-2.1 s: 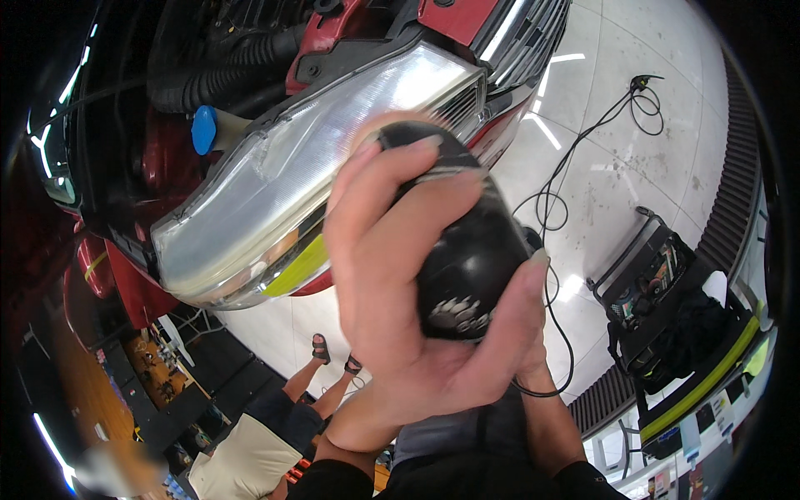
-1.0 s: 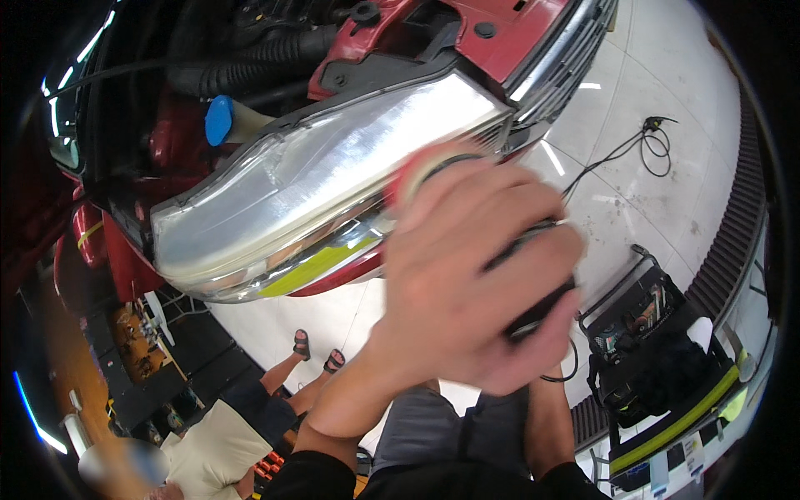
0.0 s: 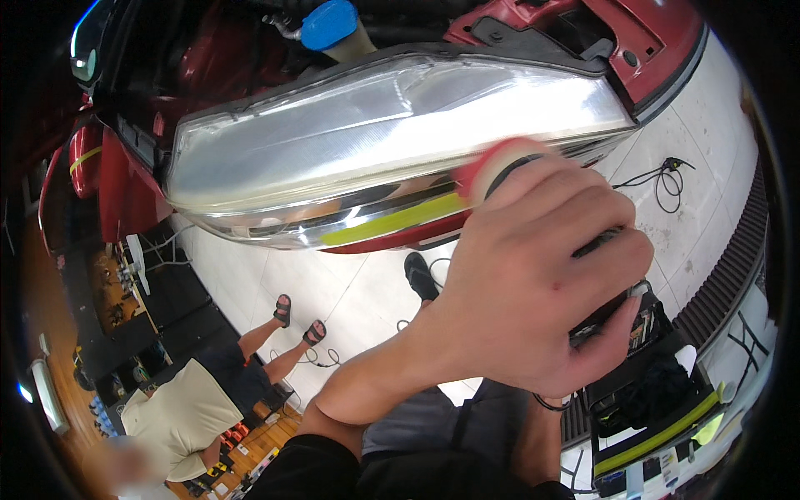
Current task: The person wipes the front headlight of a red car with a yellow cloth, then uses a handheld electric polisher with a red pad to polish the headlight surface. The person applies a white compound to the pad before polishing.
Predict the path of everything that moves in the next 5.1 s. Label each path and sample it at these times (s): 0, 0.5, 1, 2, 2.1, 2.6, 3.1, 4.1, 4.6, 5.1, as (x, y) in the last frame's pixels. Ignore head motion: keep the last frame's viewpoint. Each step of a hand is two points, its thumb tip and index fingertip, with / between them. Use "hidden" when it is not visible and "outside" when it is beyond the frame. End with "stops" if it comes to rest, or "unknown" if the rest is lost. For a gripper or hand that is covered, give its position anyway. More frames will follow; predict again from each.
black electric polisher with red pad: (569, 256) (370, 316) (511, 268) (312, 308) (354, 295) (406, 300) (360, 293) (272, 324) (277, 309) (317, 298)
left hand: (615, 305)/(629, 266) (342, 359)/(340, 295) (516, 346)/(520, 288) (293, 325)/(253, 264) (356, 329)/(309, 258) (395, 345)/(347, 261) (366, 362)/(295, 259) (289, 344)/(230, 241) (235, 328)/(194, 249) (291, 348)/(238, 271)
right hand: (532, 376)/(526, 307) (458, 405)/(453, 332) (495, 402)/(498, 334) (393, 420)/(408, 348) (413, 419)/(429, 346) (416, 425)/(435, 350) (407, 423)/(419, 349) unknown

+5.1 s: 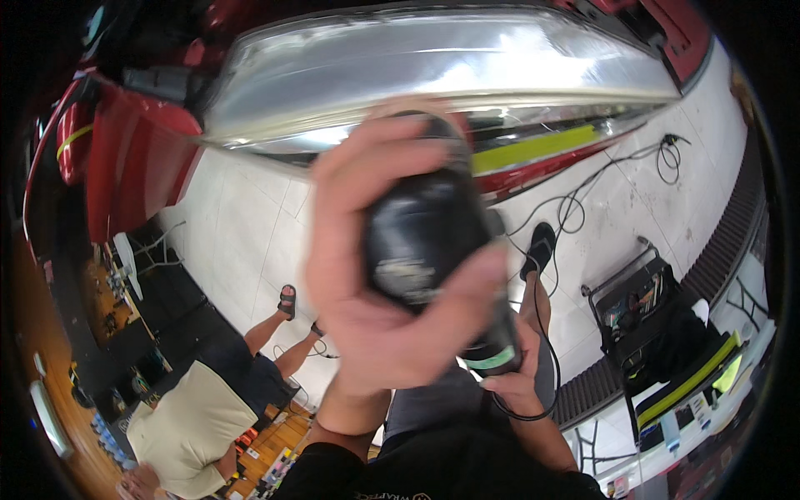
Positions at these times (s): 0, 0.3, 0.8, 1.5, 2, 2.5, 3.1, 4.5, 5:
black electric polisher with red pad: (435, 237) (522, 238) (366, 235) (326, 227) (360, 225) (257, 220) (325, 243) (579, 242) (593, 235)
left hand: (486, 272)/(435, 155) (518, 262)/(499, 165) (338, 255)/(281, 150) (279, 251)/(231, 164) (296, 250)/(246, 172) (189, 236)/(176, 156) (296, 242)/(250, 152) (641, 239)/(641, 146) (674, 228)/(674, 149)
right hand: (480, 384)/(486, 302) (487, 385)/(495, 325) (401, 399)/(426, 317) (370, 390)/(391, 325) (371, 393)/(393, 330) (332, 375)/(361, 302) (385, 409)/(407, 332) (547, 407)/(538, 334) (579, 367)/(562, 295)

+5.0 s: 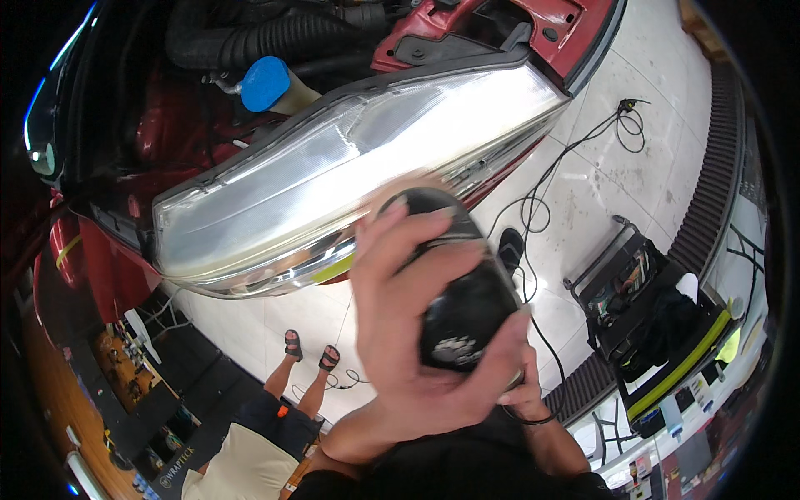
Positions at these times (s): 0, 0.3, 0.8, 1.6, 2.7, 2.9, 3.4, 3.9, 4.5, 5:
black electric polisher with red pad: (465, 300) (543, 249) (388, 326) (289, 334) (239, 316) (242, 314) (213, 330) (244, 339) (274, 341) (323, 325)
left hand: (509, 317)/(473, 247) (570, 273)/(570, 207) (375, 367)/(315, 311) (237, 374)/(192, 338) (199, 361)/(171, 324) (203, 359)/(175, 325) (179, 341)/(163, 306) (206, 362)/(186, 325) (235, 382)/(207, 346) (288, 389)/(232, 359)
right hand: (499, 402)/(484, 333) (510, 376)/(497, 316) (444, 428)/(435, 359) (356, 430)/(365, 370) (330, 386)/(329, 341) (335, 388)/(334, 339) (292, 379)/(274, 338) (343, 390)/(329, 346) (388, 396)/(379, 346) (423, 386)/(421, 324)

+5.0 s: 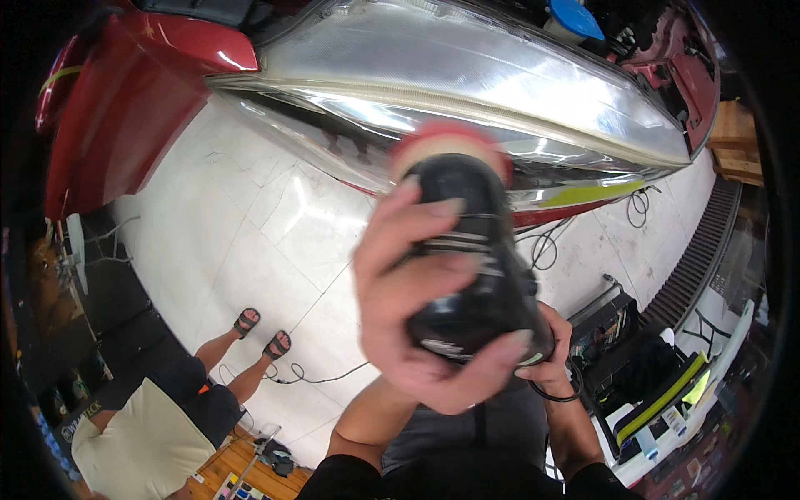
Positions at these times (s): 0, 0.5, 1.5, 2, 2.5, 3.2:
black electric polisher with red pad: (472, 269) (525, 267) (530, 277) (561, 263) (633, 241) (672, 310)
left hand: (515, 335)/(457, 253) (587, 343)/(602, 232) (588, 351)/(649, 238) (614, 342)/(671, 224) (683, 310)/(709, 224) (694, 291)/(672, 240)
right hand: (519, 373)/(523, 304) (527, 380)/(515, 311) (539, 388)/(535, 316) (558, 378)/(550, 309) (602, 356)/(589, 298) (645, 392)/(661, 350)

